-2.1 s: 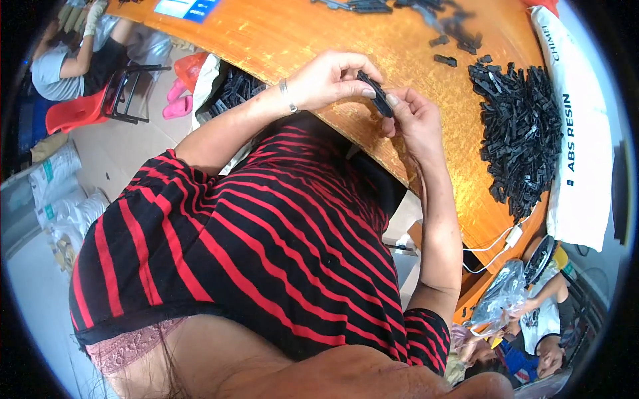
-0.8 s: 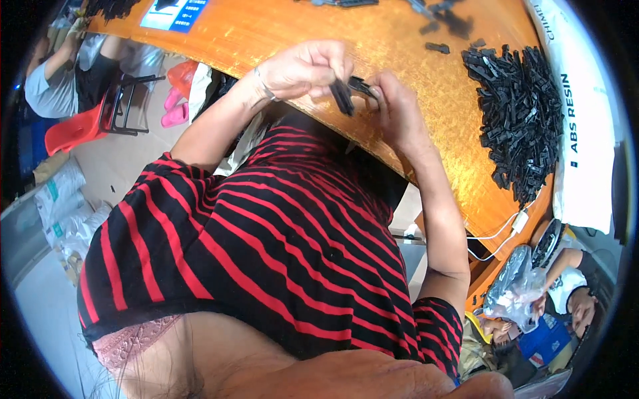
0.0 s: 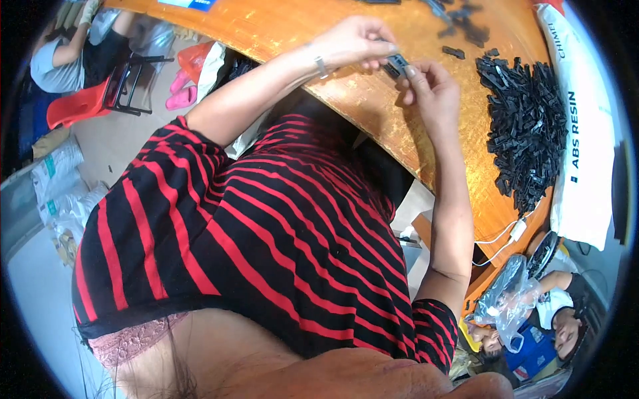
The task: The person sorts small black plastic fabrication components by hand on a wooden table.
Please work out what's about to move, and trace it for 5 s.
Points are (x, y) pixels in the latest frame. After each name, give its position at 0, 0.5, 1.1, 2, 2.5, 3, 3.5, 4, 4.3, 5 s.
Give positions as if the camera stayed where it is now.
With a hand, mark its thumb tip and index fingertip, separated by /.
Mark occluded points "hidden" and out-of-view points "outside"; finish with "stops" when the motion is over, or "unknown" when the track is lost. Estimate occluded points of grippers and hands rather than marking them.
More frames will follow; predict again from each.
long black plastic piece: (400, 64) (396, 67) (395, 69) (387, 78) (375, 79) (382, 78) (386, 79) (377, 70) (356, 67) hidden
small black plastic clip: (391, 70) (390, 69) (392, 73) (382, 84) hidden hidden hidden hidden hidden hidden
left hand: (397, 48)/(393, 50) (394, 55)/(385, 50) (389, 54)/(380, 49) (376, 86)/(385, 72) (370, 85)/(373, 79) (373, 82)/(375, 72) (372, 74)/(382, 65) (366, 75)/(379, 58) (351, 69)/(362, 56) outside
right hand: (407, 67)/(405, 68) (406, 69)/(406, 76) (402, 72)/(410, 80) (394, 93)/(403, 86) (382, 100)/(398, 89) (377, 95)/(388, 85) (389, 88)/(396, 72) (382, 92)/(388, 76) (368, 95)/(371, 84) (450, 50)/(464, 59)

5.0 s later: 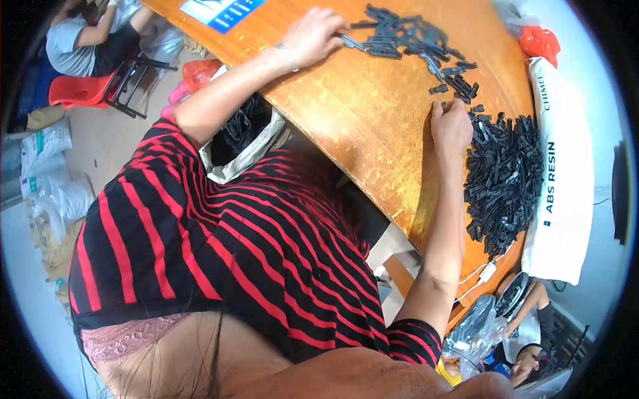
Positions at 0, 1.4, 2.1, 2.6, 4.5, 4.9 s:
long black plastic piece: (350, 43) (377, 113) (374, 113) (361, 126) hidden hidden
small black plastic clip: (438, 90) (438, 90) (438, 90) (438, 90) (385, 104) (385, 106)
left hand: (343, 40)/(345, 29) (372, 103)/(367, 100) (368, 99)/(360, 95) (357, 122)/(355, 124) (393, 87)/(385, 85) (385, 90)/(377, 85)
right hand: (437, 105)/(449, 113) (386, 111)/(388, 119) (383, 114)/(392, 120) (377, 127)/(379, 129) (399, 104)/(397, 112) (395, 105)/(402, 114)

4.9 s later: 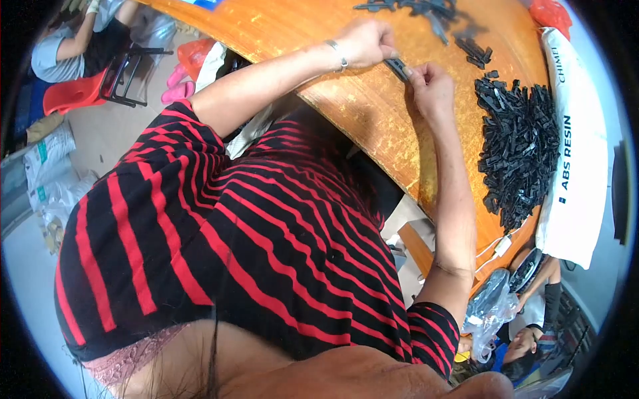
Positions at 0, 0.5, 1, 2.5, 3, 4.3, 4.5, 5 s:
long black plastic piece: (398, 68) (397, 69) (227, 92) hidden hidden hidden hidden hidden
long black plastic piece: hidden hidden hidden (390, 37) (406, 57) (396, 73) (397, 74) (405, 71)
left hand: (393, 54)/(385, 49) (392, 55)/(382, 49) (230, 72)/(235, 62) (384, 47)/(380, 35) (403, 43)/(396, 33) (323, 147)/(332, 136) (347, 148)/(362, 138) (356, 107)/(381, 106)
right hand: (405, 70)/(413, 79) (405, 73)/(412, 80) (438, 70)/(442, 73) (390, 79)/(403, 72) (415, 61)/(409, 60) (411, 82)/(410, 87) (410, 84)/(411, 89) (418, 83)/(417, 87)

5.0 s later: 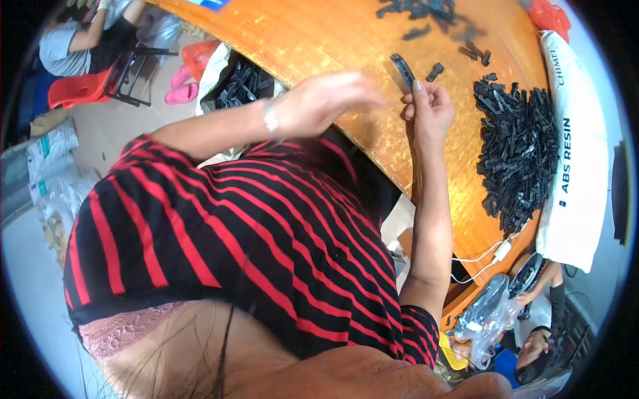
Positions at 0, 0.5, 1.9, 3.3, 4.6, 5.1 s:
long black plastic piece: (403, 71) (423, 67) (387, 69) hidden hidden hidden
small black plastic clip: hidden (382, 57) (383, 72) hidden hidden hidden
long black plastic piece: (416, 33) (416, 33) (416, 33) (416, 31) (408, 65) (407, 67)
small black plastic clip: (434, 72) (434, 72) (434, 72) (431, 65) (404, 68) (404, 70)
left hand: (354, 105)/(378, 103) (364, 53)/(371, 42) (383, 56)/(377, 51) (400, 34)/(391, 22) (405, 51)/(397, 47) (402, 55)/(395, 48)
right hand: (416, 83)/(415, 86) (431, 80)/(429, 86) (396, 70)/(398, 78) (428, 73)/(438, 74) (418, 66)/(420, 72) (413, 67)/(419, 76)

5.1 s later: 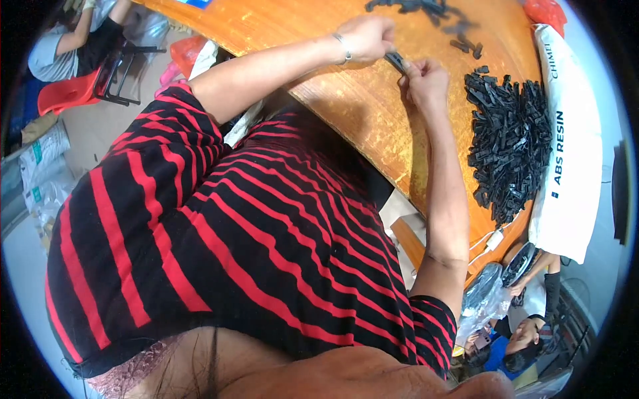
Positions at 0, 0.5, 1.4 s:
long black plastic piece: (397, 62) (262, 75) hidden
left hand: (393, 50)/(386, 43) (258, 69)/(259, 64) (363, 14)/(358, 6)
right hand: (404, 62)/(410, 71) (405, 59)/(404, 64) (389, 62)/(387, 63)

